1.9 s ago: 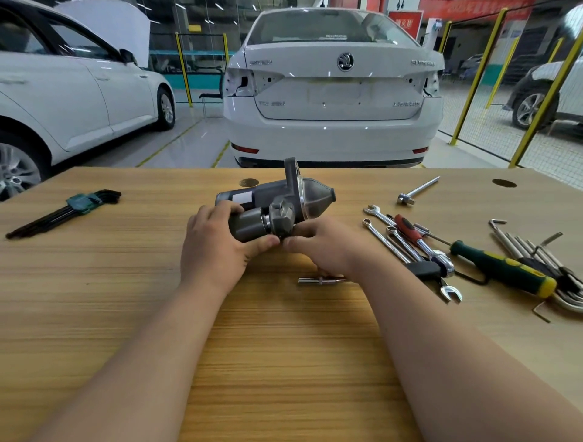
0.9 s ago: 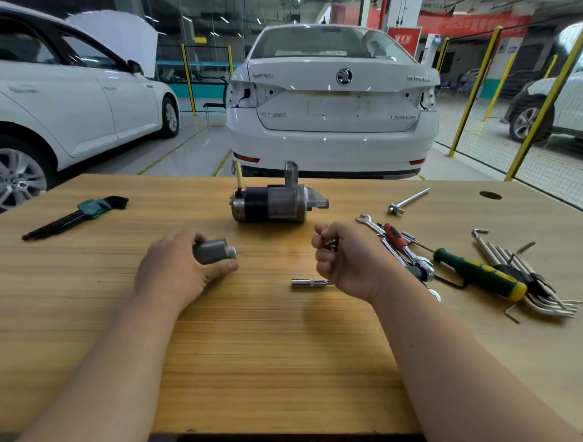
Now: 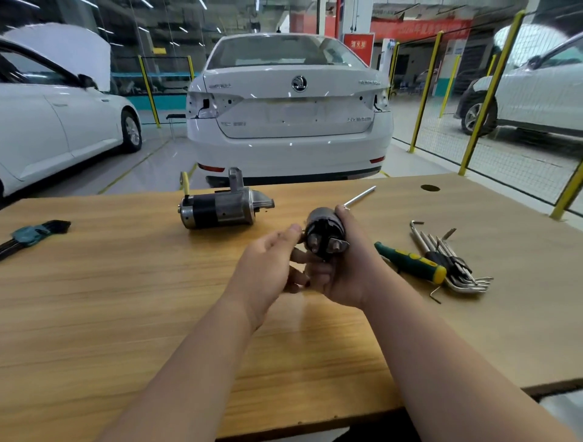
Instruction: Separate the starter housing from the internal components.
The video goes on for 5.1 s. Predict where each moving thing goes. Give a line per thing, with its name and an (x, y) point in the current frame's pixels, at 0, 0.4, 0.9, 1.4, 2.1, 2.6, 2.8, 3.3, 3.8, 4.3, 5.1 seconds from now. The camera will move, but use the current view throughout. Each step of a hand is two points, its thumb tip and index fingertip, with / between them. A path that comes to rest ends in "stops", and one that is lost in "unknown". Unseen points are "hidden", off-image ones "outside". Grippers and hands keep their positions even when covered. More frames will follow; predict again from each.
cylindrical starter solenoid: (324, 232) (344, 213) (373, 208) (372, 237) (371, 227) (380, 231) stops
red-handled ratchet with black socket extension: (321, 273) (321, 273) (315, 269) (316, 269) (316, 271) (313, 279) (313, 279) (313, 279) (307, 290) (295, 250) (231, 224)
small metal solenoid plunger: hidden hidden hidden hidden (452, 197) (470, 188) hidden hidden hidden hidden hidden
left hand: (294, 223)/(308, 237) (311, 266)/(303, 246) (310, 271)/(297, 270) (311, 270)/(293, 273) (309, 273)/(292, 276) (326, 219)/(317, 224) (325, 223)/(317, 225) (316, 236)/(311, 249) (324, 295)/(312, 279) (305, 250)/(293, 237) (242, 219)/(226, 211)
right hand: (330, 207)/(298, 239) (346, 183)/(331, 222) (357, 191)/(382, 208) (350, 214)/(376, 226) (365, 233)/(352, 237) (469, 177)/(488, 180) (462, 197)/(469, 196) (381, 208)/(384, 215) (321, 233)/(341, 250) (312, 209)/(309, 234) (324, 257)/(319, 246)

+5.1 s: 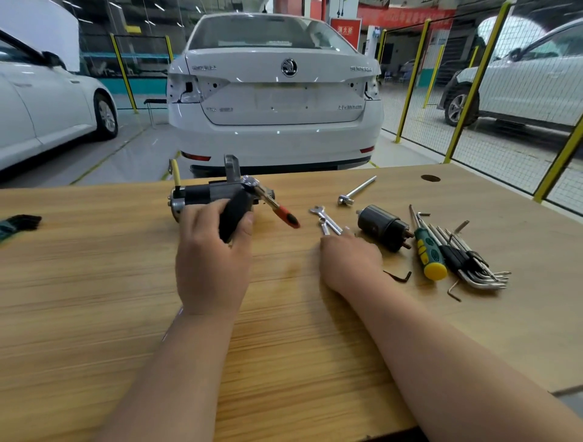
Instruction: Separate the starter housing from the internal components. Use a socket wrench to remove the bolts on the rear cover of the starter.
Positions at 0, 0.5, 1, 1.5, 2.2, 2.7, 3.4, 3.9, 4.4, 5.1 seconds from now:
starter motor body: (217, 194) (217, 194) (217, 194) (217, 194) (217, 194) (217, 194) (224, 201) (148, 237) (150, 218) (148, 255)
red-handled ratchet with black socket extension: (231, 219) (253, 237) (279, 277) (279, 276) (283, 276) (276, 246) (299, 249) (296, 246) (291, 255) (306, 250)
left hand: (247, 214)/(228, 205) (273, 234)/(258, 213) (306, 278)/(291, 272) (306, 277)/(291, 270) (306, 281)/(302, 270) (272, 200)/(257, 186) (235, 178)/(220, 179) (52, 190)/(77, 186) (179, 234)/(172, 220) (222, 292)/(209, 235)
right hand: (331, 252)/(324, 241) (329, 255)/(324, 241) (344, 235)/(342, 226) (355, 252)/(346, 236) (341, 233)/(329, 217) (297, 256)/(294, 234) (321, 246)/(319, 228) (318, 246)/(316, 227) (312, 255)/(310, 235) (328, 221)/(330, 213)

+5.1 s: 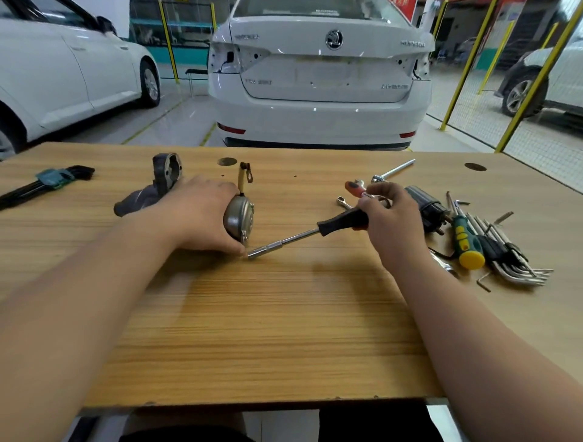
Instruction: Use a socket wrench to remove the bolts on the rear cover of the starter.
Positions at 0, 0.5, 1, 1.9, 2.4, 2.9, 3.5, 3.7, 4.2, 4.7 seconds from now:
starter motor body: (187, 208) (186, 206) (184, 211) (183, 211) (170, 210) (151, 220) (150, 218) (156, 214) (173, 211) (174, 208)
red-handled ratchet with black socket extension: (333, 224) (328, 233) (350, 255) (343, 227) (333, 233) (328, 235) (325, 232) (330, 223) (335, 225) (335, 215)
left hand: (250, 251)/(242, 199) (266, 236)/(247, 184) (262, 233)/(242, 187) (259, 243)/(246, 186) (252, 246)/(239, 202) (245, 259)/(231, 203) (249, 246)/(229, 200) (257, 241)/(231, 198) (265, 231)/(242, 191) (272, 225)/(241, 185)
right hand: (360, 196)/(363, 187) (355, 199)/(363, 185) (357, 208)/(352, 190) (368, 206)/(376, 199) (353, 218)/(358, 231) (346, 205)/(353, 224) (340, 224)/(344, 216) (348, 209)/(349, 200) (372, 200)/(358, 205) (376, 211)/(365, 190)

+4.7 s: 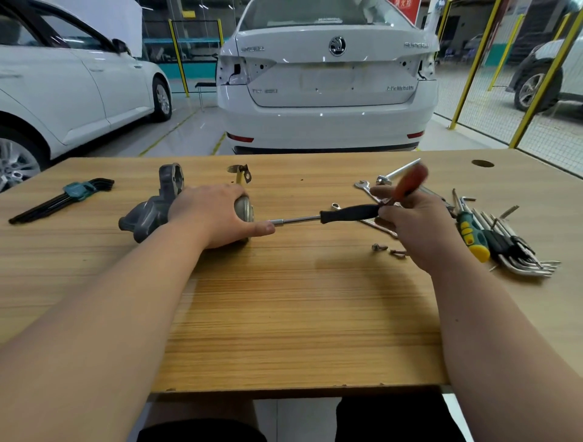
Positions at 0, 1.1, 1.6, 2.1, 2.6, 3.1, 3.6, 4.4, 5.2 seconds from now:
red-handled ratchet with black socket extension: (339, 215) (339, 218) (338, 224) (336, 221) (339, 217) (340, 224) (337, 220) (337, 221) (335, 227)
left hand: (278, 226)/(249, 190) (276, 231)/(248, 193) (278, 219)/(249, 193) (278, 225)/(248, 193) (277, 227)/(247, 192) (275, 229)/(245, 190) (271, 231)/(244, 192) (267, 222)/(250, 225) (270, 227)/(253, 223)
right hand: (379, 209)/(366, 189) (382, 196)/(379, 208) (375, 204)/(374, 218) (370, 227)/(367, 211) (378, 205)/(371, 199) (386, 188)/(371, 213) (378, 217)/(365, 204) (377, 196)/(371, 212) (371, 215)/(365, 209)

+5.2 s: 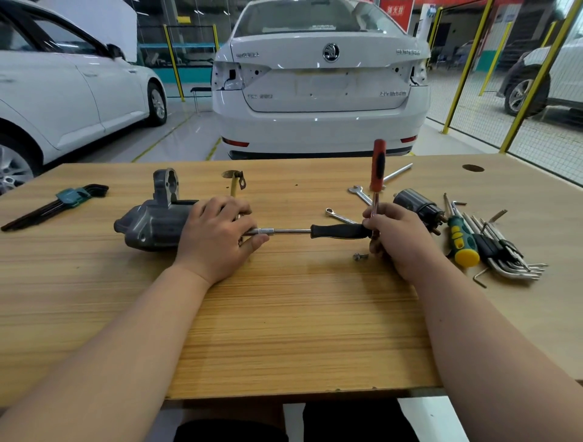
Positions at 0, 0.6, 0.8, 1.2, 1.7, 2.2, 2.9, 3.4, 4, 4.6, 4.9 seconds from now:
right hand: (364, 220)/(358, 214) (369, 208)/(364, 210) (368, 202)/(364, 222) (365, 218)/(356, 215) (366, 227)/(357, 213) (366, 201)/(364, 223) (360, 226)/(353, 220) (366, 193)/(362, 217) (370, 221)/(357, 213) (372, 228)/(361, 215) (368, 211)/(364, 220)

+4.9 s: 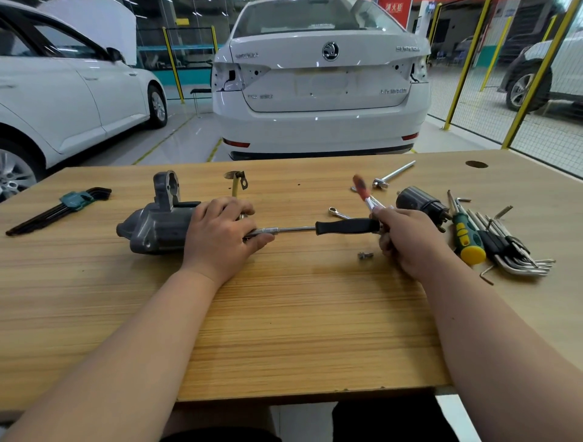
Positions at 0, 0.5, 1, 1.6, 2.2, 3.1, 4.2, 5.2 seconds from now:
starter motor body: (185, 226) (185, 226) (184, 224) (220, 223) (208, 223) (199, 219) (193, 214) (193, 215)
red-handled ratchet with black socket extension: (333, 227) (332, 229) (333, 229) (366, 227) (356, 227) (346, 217) (333, 216) (329, 219)
left hand: (269, 231)/(250, 233) (270, 235)/(252, 233) (257, 230)/(241, 194) (293, 237)/(283, 196) (286, 229)/(283, 213) (268, 221)/(270, 218) (272, 216)/(261, 222) (272, 220)/(258, 222)
right hand: (372, 209)/(368, 218) (371, 229)/(363, 217) (375, 216)/(369, 215) (392, 214)/(388, 219) (378, 221)/(379, 213) (385, 201)/(374, 200) (345, 221)/(368, 199) (395, 220)/(395, 208)

